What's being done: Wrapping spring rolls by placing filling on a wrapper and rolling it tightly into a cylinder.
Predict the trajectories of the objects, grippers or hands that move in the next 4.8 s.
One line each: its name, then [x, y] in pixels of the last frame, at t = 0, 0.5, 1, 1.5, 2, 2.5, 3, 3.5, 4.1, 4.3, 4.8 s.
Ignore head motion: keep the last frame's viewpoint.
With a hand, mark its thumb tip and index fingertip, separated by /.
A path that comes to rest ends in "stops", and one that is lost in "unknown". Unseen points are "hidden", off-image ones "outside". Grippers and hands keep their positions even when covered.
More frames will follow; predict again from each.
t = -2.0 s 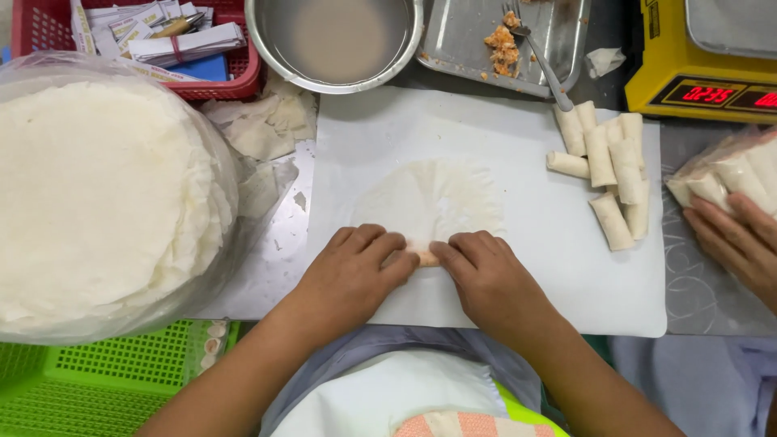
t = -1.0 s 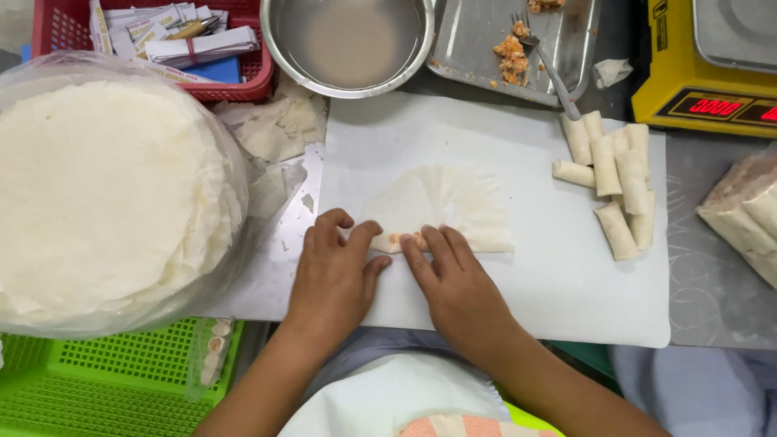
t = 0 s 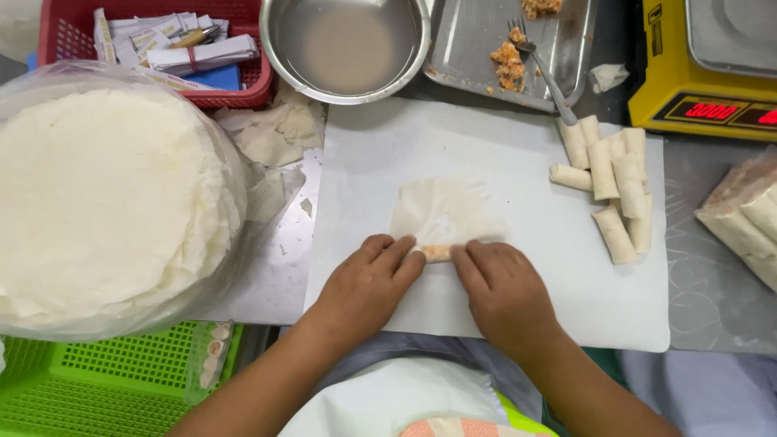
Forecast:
spring roll in white wrapper: [439, 233] [420, 229] [416, 233] [416, 230] [418, 225] [411, 258] stops
left hand: [405, 264]/[416, 259] [403, 271]/[422, 259] [402, 272]/[415, 258] [405, 245]/[405, 242] [400, 243]/[403, 231] [375, 293]/[398, 268] [380, 284]/[395, 262] [376, 285]/[396, 265] [386, 279]/[394, 268] [388, 281]/[397, 268] [384, 290]/[394, 284]
right hand: [469, 271]/[453, 249] [423, 284]/[411, 272] [426, 276]/[424, 262] [425, 249]/[427, 239] [429, 220]/[422, 210] [457, 171]/[409, 124] [509, 217]/[402, 216] [494, 236]/[423, 203] [490, 206]/[424, 167] [443, 93]/[401, 57] [503, 248]/[417, 238]

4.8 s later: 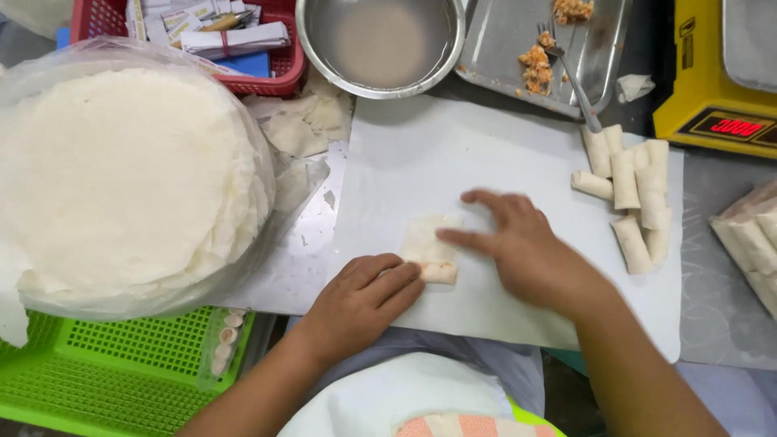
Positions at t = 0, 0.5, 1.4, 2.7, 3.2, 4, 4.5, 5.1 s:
spring roll in white wrapper: [433, 259] [436, 259] [434, 234] [444, 215] [446, 208] [599, 215] stops
spring roll wrapper with torn edge: hidden hidden hidden hidden hidden [97, 179] [116, 169] [41, 164]
left hand: [407, 286]/[419, 280] [412, 267]/[420, 259] [417, 259]/[417, 250] [434, 204]/[428, 206] [429, 194]/[429, 193] [193, 256]/[159, 234] [126, 243]/[125, 202] outside
right hand: [525, 251]/[439, 236] [445, 240]/[396, 210] [434, 258]/[436, 246] [461, 228]/[457, 211] [474, 214]/[475, 207] [591, 245]/[623, 219] [498, 251]/[500, 221] [472, 261]/[464, 222]

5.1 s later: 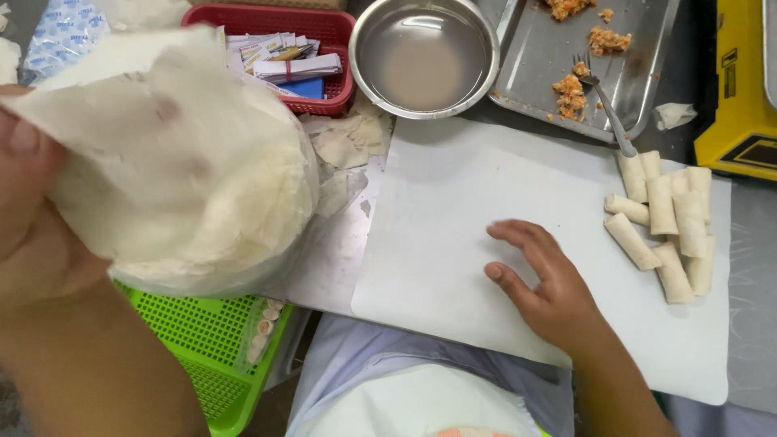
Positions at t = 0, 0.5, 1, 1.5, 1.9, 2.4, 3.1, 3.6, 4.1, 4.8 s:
spring roll wrapper with torn edge: [152, 152] [502, 174] [491, 249] [464, 250] [464, 250] [464, 250] [464, 250] [464, 250] [470, 238] [456, 248]
metal fork: [605, 102] [605, 102] [605, 102] [622, 99] [628, 117] [526, 273] [529, 289] [502, 281] [601, 108] [602, 93]
portion of orange filling: [569, 96] [569, 96] [569, 96] [569, 96] [562, 102] [455, 278] [455, 278] [455, 278] hidden hidden
left hand: [41, 133]/[73, 99] [424, 153]/[443, 157] [449, 306]/[480, 294] [456, 314]/[463, 297] [444, 329]/[442, 326] [438, 312]/[445, 319] [434, 311]/[438, 323] [440, 318]/[439, 331] [438, 240]/[445, 237] [443, 303]/[451, 271]
right hand: [493, 268]/[489, 233] [557, 189]/[550, 179] [613, 219]/[598, 194] [657, 125]/[649, 128] [685, 128]/[647, 119] [578, 295]/[568, 279] [588, 311]/[551, 282] [557, 301]/[523, 276] [634, 116]/[638, 146] [449, 297]/[446, 285]

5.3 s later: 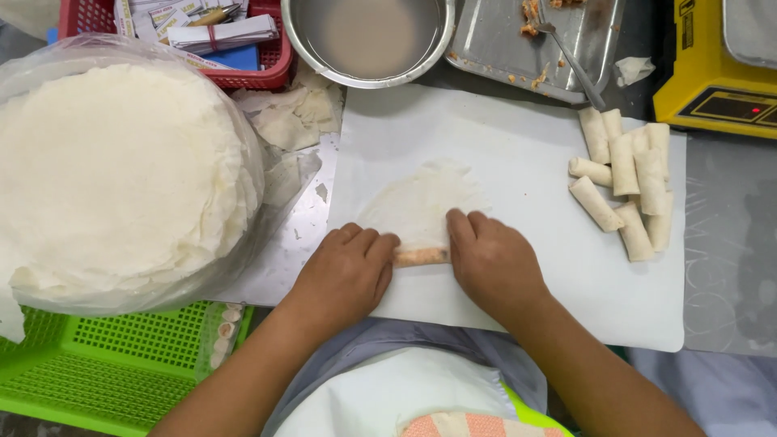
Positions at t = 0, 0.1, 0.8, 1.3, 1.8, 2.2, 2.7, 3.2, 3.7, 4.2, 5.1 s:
spring roll wrapper with torn edge: [422, 231] [422, 231] [429, 226] [438, 227] [427, 214] [425, 213] [426, 208] [418, 241] [421, 248] [425, 271] [426, 246]
left hand: [391, 257]/[390, 252] [388, 248]/[386, 243] [400, 269]/[388, 239] [401, 272]/[426, 253] [411, 266]/[426, 250] [418, 257]/[418, 248] [416, 243]/[419, 232] [411, 268]/[419, 249] [397, 276]/[407, 267] [401, 293]/[414, 283] [412, 281]/[414, 279]
right hand: [451, 237]/[455, 222] [462, 224]/[459, 205] [425, 279]/[411, 247] [459, 265]/[449, 249] [435, 269]/[427, 256] [438, 255]/[435, 235] [438, 227]/[435, 224] [430, 227]/[416, 224] [488, 79]/[419, 54] [462, 236]/[383, 229] [428, 283]/[427, 268]

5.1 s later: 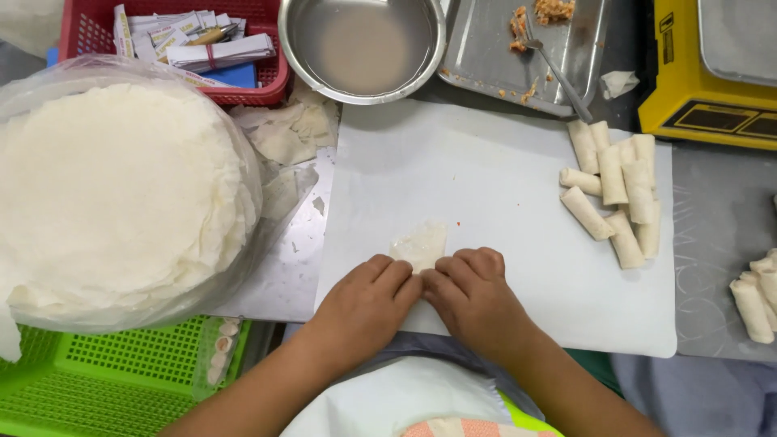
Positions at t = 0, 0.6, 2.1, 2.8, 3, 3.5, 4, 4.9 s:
spring roll wrapper with torn edge: [421, 255] [419, 245] [426, 294] [600, 196] stops
round spring roll wrapper: hidden hidden hidden hidden hidden [76, 193] [103, 304] [452, 243]
left hand: [408, 290]/[410, 288] [402, 235]/[399, 239] [417, 271]/[405, 272] [380, 321]/[363, 324] [213, 329]/[227, 301] [149, 235]/[160, 227] outside [378, 283]/[393, 276]
right hand: [424, 292]/[423, 277] [438, 243]/[439, 241] [442, 309]/[449, 295] [537, 247]/[522, 198] [435, 315]/[405, 271] [293, 390]/[293, 404] [317, 324]/[300, 197] [495, 287]/[478, 284]

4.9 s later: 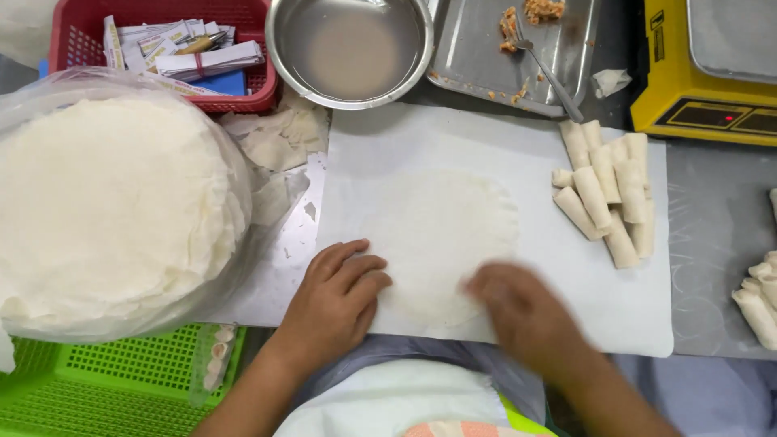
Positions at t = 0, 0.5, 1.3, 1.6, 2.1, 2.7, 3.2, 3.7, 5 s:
round spring roll wrapper: [443, 246] [438, 248] [438, 248] [438, 248] [438, 248] [438, 248] [448, 227] [440, 239] [447, 233]
metal fork: [544, 68] [550, 56] [550, 95] [528, 207] [506, 305] [493, 259] [531, 99] [503, 60] [503, 60]
portion of orange filling: [510, 30] [504, 36] [482, 78] [457, 217] [421, 294] [421, 294] [421, 294] hidden hidden
left hand: [370, 287]/[385, 281] [398, 303]/[400, 298] [400, 301]/[398, 301] [398, 304]/[396, 301] [401, 304]/[402, 309] [400, 300]/[408, 311] [413, 229]/[421, 206] [415, 292]/[409, 279] [407, 278]/[408, 259]
right hand: [488, 289]/[471, 287] [585, 99]/[573, 70] [605, 102]/[560, 97] [591, 220]/[567, 203] [563, 330]/[532, 301] [555, 277]/[519, 258] [566, 156]/[550, 137] [438, 298]/[446, 286] [449, 291]/[431, 265]

